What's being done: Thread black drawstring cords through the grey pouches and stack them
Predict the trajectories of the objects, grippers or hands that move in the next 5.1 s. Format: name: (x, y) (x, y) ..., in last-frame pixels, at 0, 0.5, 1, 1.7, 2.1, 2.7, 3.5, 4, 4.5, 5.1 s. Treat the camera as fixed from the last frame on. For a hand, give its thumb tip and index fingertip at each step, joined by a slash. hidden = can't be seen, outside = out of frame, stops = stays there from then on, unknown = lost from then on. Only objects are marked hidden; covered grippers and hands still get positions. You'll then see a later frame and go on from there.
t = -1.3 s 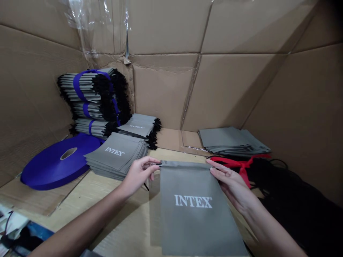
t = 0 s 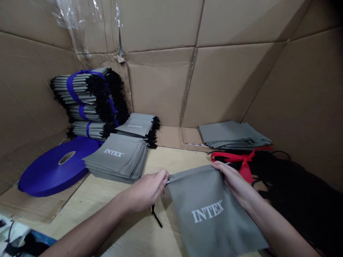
grey INTEX pouch: (209, 213) (208, 206) (199, 205) (194, 205) (197, 207) (195, 206) (205, 210) (206, 204) (203, 204) (199, 203)
black drawstring cord: (167, 182) (165, 170) (159, 166) (157, 163) (158, 164) (157, 169) (159, 181) (160, 169) (158, 162) (153, 164)
black drawstring cord: (156, 216) (159, 198) (151, 195) (150, 197) (151, 195) (152, 186) (154, 200) (151, 187) stops
left hand: (166, 180)/(166, 186) (171, 174)/(165, 168) (165, 167)/(162, 166) (159, 166)/(151, 169) (159, 167)/(151, 170) (159, 167)/(157, 169) (167, 174)/(160, 178) (158, 162)/(155, 171) (162, 165)/(166, 162) (162, 163)/(158, 162)
right hand: (210, 163)/(211, 164) (215, 160)/(214, 163) (209, 163)/(209, 164) (205, 165)/(203, 168) (206, 165)/(206, 169) (209, 163)/(209, 168) (210, 163)/(210, 166) (213, 162)/(212, 164) unknown

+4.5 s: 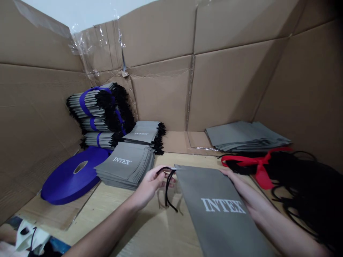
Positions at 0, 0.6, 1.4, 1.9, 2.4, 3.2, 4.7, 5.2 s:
grey INTEX pouch: (214, 213) (209, 211) (207, 208) (219, 197) (214, 205) (235, 213) hidden hidden
black drawstring cord: (164, 169) (159, 171) (163, 167) (172, 152) (168, 167) (174, 181) (178, 177) (179, 180)
black drawstring cord: (159, 195) (160, 196) (153, 191) (173, 173) (164, 185) (176, 193) hidden hidden
thin metal threading needle: (170, 173) (167, 171) hidden hidden hidden (180, 177) hidden hidden
left hand: (168, 172)/(172, 168) (167, 169)/(164, 169) (163, 167)/(157, 170) (163, 173)/(160, 190) (167, 169)/(167, 172) (170, 176)/(166, 188) (169, 180)/(173, 185) (169, 180)/(170, 191)

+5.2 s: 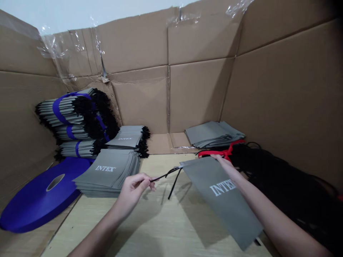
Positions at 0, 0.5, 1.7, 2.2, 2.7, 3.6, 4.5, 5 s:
grey INTEX pouch: hidden (211, 192) (211, 198) (202, 202) (198, 203) (195, 211) (203, 215) (212, 219)
black drawstring cord: (161, 177) (163, 168) (159, 177) (158, 177) (157, 181) (140, 218) (148, 229) (168, 228)
black drawstring cord: hidden (160, 188) (160, 197) (154, 201) (152, 200) hidden hidden hidden
thin metal threading needle: hidden hidden (169, 173) (163, 176) (163, 180) (154, 193) hidden hidden
left hand: (152, 178)/(154, 189) (166, 188)/(164, 191) (157, 178)/(153, 176) (159, 178)/(157, 179) (159, 182)/(159, 179) (160, 175)/(165, 182) (166, 188)/(158, 202) (175, 193)/(164, 206)

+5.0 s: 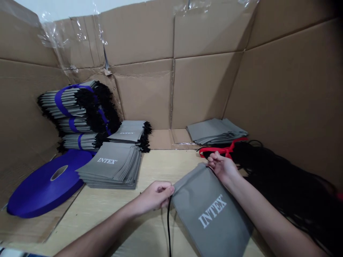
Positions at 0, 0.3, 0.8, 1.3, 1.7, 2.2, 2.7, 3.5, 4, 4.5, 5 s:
grey INTEX pouch: (211, 212) (206, 212) (206, 210) (214, 217) (203, 210) (210, 213) (206, 210) (206, 216) (181, 219) (168, 217) (170, 210)
black drawstring cord: (168, 218) (161, 219) (158, 220) (165, 224) (156, 217) (165, 224) (160, 217) (215, 179) (191, 178) (188, 168) (178, 166)
thin metal threading needle: hidden hidden hidden (212, 163) (206, 160) (206, 162) (205, 165) (207, 166) (205, 168) (231, 157) (180, 166)
left hand: (177, 186)/(165, 198) (175, 187)/(169, 193) (177, 190)/(171, 202) (180, 190)/(169, 203) (170, 183)/(161, 190) (171, 185)/(164, 197) (170, 187)/(162, 191) (164, 192)/(158, 199) (141, 200)/(136, 207) (133, 193)/(127, 202) (138, 187)/(132, 195)
right hand: (213, 151)/(216, 157) (211, 146)/(212, 158) (212, 149)/(217, 158) (217, 150)/(225, 156) (213, 148)/(217, 156) (211, 147)/(212, 154) (210, 151)/(206, 152) (215, 153)/(214, 154) (232, 147)/(226, 147) (269, 146)/(264, 148) (215, 152)/(212, 154)

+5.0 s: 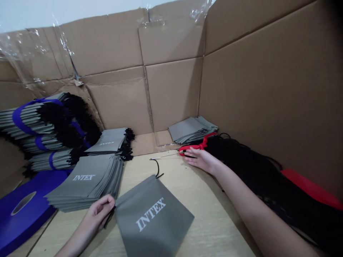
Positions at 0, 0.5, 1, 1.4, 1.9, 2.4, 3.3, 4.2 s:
grey INTEX pouch: (152, 216) (158, 217) (152, 223) (153, 222) (157, 224) (156, 230) (155, 227) (155, 225)
black drawstring cord: (158, 168) (157, 170) (166, 174) (163, 178) (168, 179) (168, 179) (168, 185) (168, 179)
black drawstring cord: (109, 217) (115, 227) (107, 238) (107, 237) (110, 238) (109, 239) (108, 240) (109, 236)
left hand: (116, 199)/(111, 210) (123, 207)/(116, 219) (113, 215)/(105, 229) (115, 213)/(106, 227) (119, 214)/(109, 228) (119, 217)/(108, 230) (119, 216)/(109, 228) (117, 213)/(109, 225)
right hand: (189, 149)/(187, 152) (164, 177)/(165, 179) (179, 164)/(177, 169) (170, 171)/(167, 169) (175, 170)/(174, 174) (177, 169)/(175, 173) (175, 177)/(173, 180) (178, 173)/(177, 175)

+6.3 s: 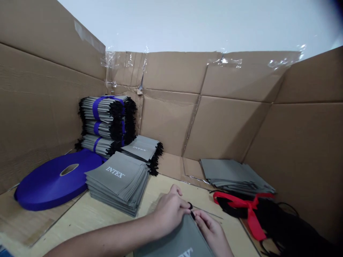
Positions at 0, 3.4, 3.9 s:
grey INTEX pouch: (177, 241) (179, 243) (166, 247)
black drawstring cord: (191, 211) (202, 234) (194, 243)
left hand: (191, 211)/(190, 216) (201, 240)/(197, 234) (202, 248)/(194, 234)

